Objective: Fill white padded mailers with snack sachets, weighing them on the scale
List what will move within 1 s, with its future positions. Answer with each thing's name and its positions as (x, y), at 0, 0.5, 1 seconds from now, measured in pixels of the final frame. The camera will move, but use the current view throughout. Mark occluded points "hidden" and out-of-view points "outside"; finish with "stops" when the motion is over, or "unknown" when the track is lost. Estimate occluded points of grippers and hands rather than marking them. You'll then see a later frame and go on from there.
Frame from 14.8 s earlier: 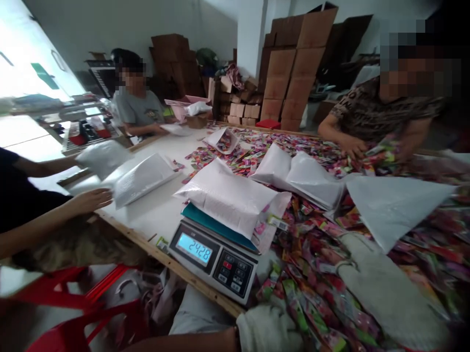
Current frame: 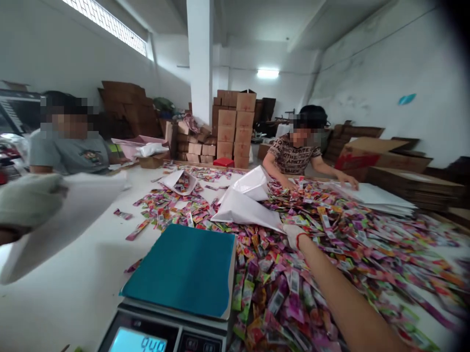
white padded mailer: hidden (251, 199) (202, 234)

